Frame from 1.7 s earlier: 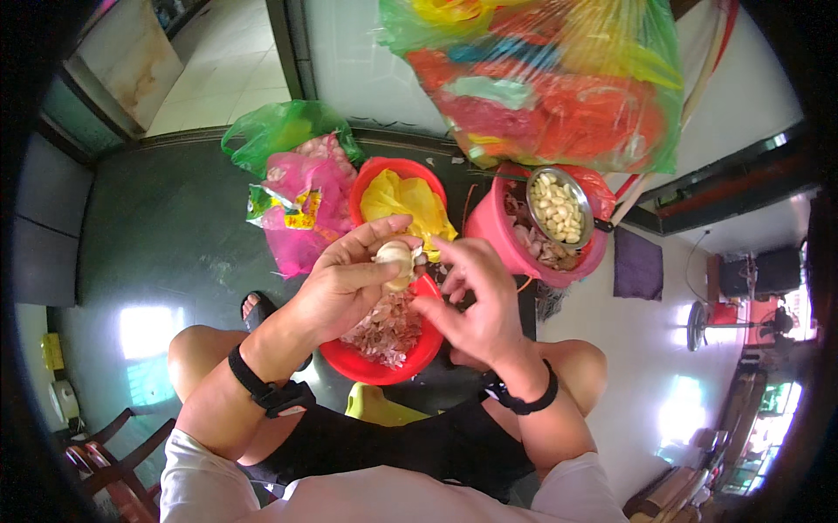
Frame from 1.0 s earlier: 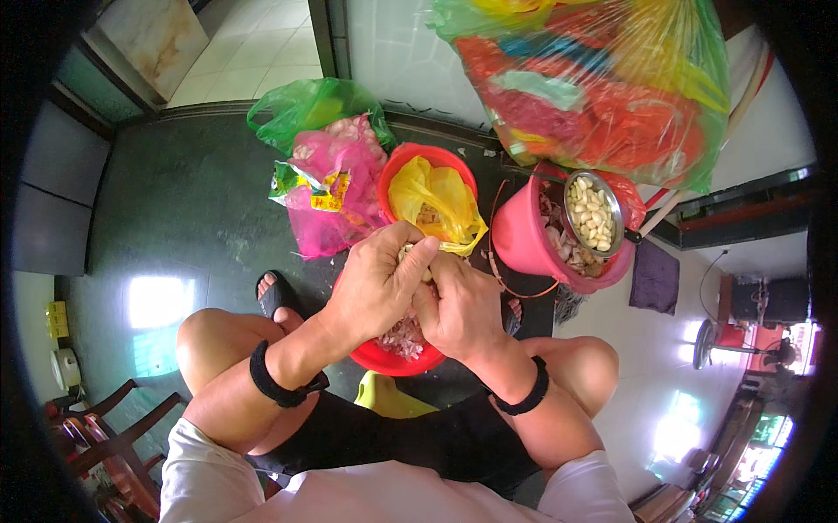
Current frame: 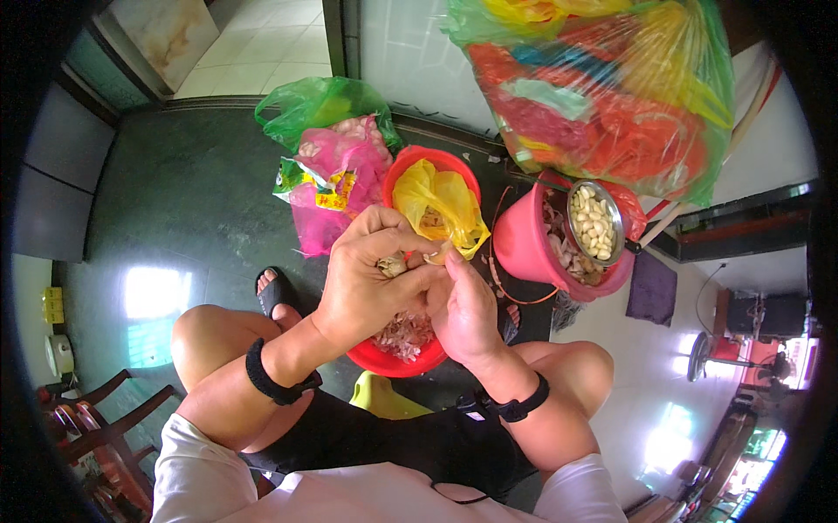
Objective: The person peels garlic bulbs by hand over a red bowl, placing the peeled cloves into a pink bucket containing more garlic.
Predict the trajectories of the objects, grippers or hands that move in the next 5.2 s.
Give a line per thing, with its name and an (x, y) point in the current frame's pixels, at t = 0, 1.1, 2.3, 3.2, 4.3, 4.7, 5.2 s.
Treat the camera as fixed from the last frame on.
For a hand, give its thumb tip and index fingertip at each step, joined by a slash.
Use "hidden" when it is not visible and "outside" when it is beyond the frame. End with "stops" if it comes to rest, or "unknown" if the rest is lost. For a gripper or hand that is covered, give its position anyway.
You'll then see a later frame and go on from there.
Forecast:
partial garlic bulb: (390, 265) (391, 260) (385, 255) (394, 268) (400, 287) (400, 291) (378, 252)
garlic clove: (436, 256) (424, 256) (424, 260) (424, 261) (427, 276) (427, 283) (422, 256)
left hand: (433, 272)/(429, 244) (422, 264)/(424, 239) (428, 271)/(424, 256) (423, 266)/(421, 251) (417, 278)/(424, 268) (419, 286)/(421, 278) (420, 267)/(418, 239)
right hand: (453, 249)/(416, 256) (439, 264)/(444, 248) (438, 273)/(440, 269) (438, 263)/(433, 259) (438, 279)/(432, 278) (439, 280)/(434, 279) (453, 279)/(448, 275)

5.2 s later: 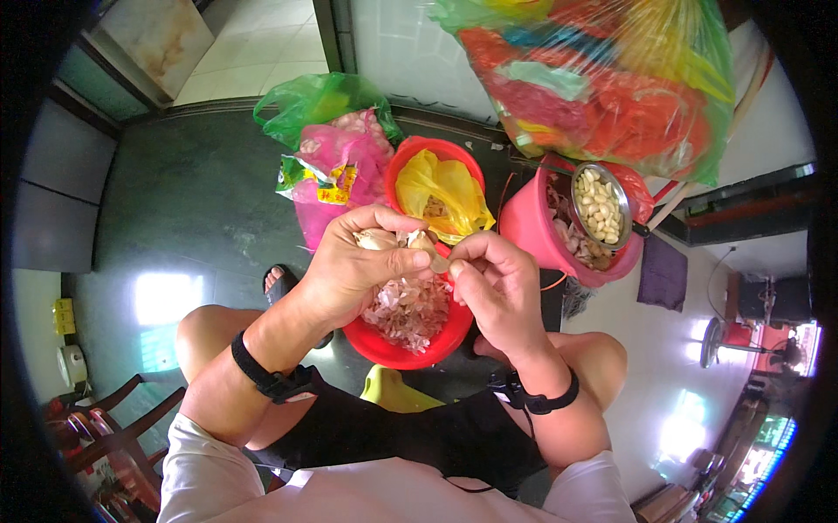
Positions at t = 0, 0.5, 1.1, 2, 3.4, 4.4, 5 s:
partial garlic bulb: (376, 241) (387, 254) (374, 241) (402, 270) (393, 258) (371, 247) (386, 251)
garlic clove: (420, 243) (428, 256) (418, 243) (432, 256) (429, 254) (418, 247) (425, 252)
left hand: (419, 255)/(416, 226) (438, 269)/(426, 249) (413, 250)/(419, 222) (423, 256)/(431, 244) (432, 260)/(425, 250) (414, 262)/(417, 235) (424, 263)/(423, 250)
right hand: (453, 266)/(448, 262) (443, 254)/(443, 244) (458, 245)/(449, 250) (443, 257)/(451, 253) (446, 255)/(449, 245) (458, 254)/(463, 243) (445, 259)/(445, 243)

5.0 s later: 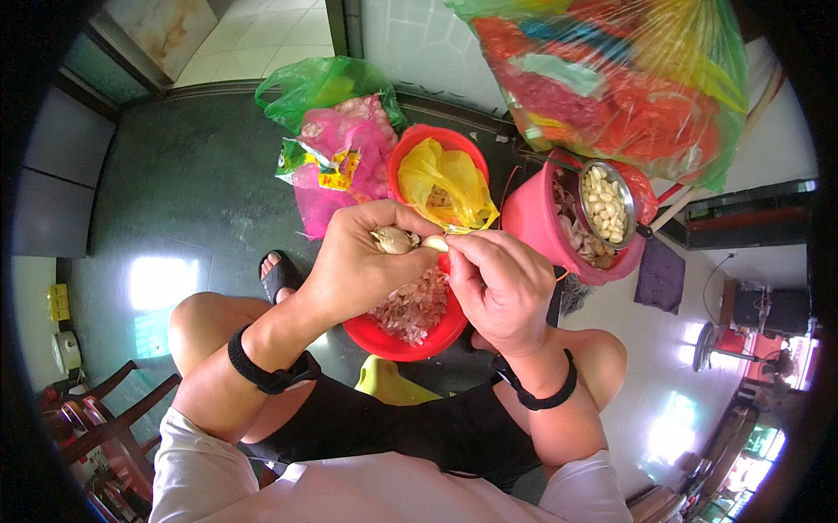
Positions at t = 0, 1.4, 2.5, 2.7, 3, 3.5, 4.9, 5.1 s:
partial garlic bulb: (393, 241) (384, 236) (395, 244) (395, 246) (397, 248) (380, 255) (428, 247) (435, 252)
garlic clove: (435, 243) (427, 233) (439, 248) (439, 249) (438, 251) (413, 225) hidden hidden
left hand: (433, 254)/(432, 241) (433, 251)/(426, 217) (438, 263)/(442, 229) (441, 264)/(444, 234) (444, 269)/(446, 244) (395, 214)/(426, 209) (420, 227)/(459, 218) (425, 244)/(458, 204)
right hand: (455, 251)/(458, 234) (449, 249)/(455, 246) (453, 238)/(452, 240) (460, 234)/(453, 239) (468, 234)/(455, 241) (461, 254)/(458, 266) (585, 213)/(598, 201) (476, 262)/(486, 230)

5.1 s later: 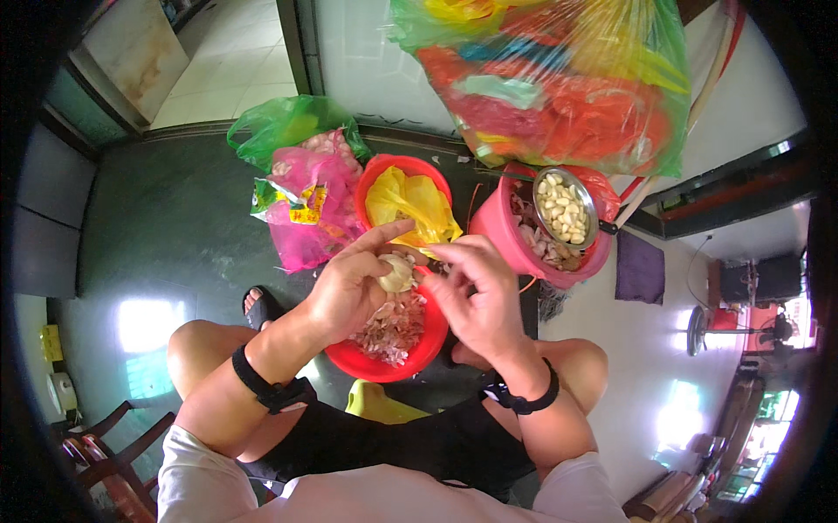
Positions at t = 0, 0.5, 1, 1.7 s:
partial garlic bulb: (394, 272) (385, 251) (389, 271) (374, 272)
left hand: (383, 266)/(412, 226) (385, 267)/(397, 203) (381, 252)/(398, 230) (405, 279)/(411, 237)
right hand: (431, 277)/(437, 247) (398, 264)/(395, 238) (398, 248)/(397, 241) (433, 235)/(419, 241)

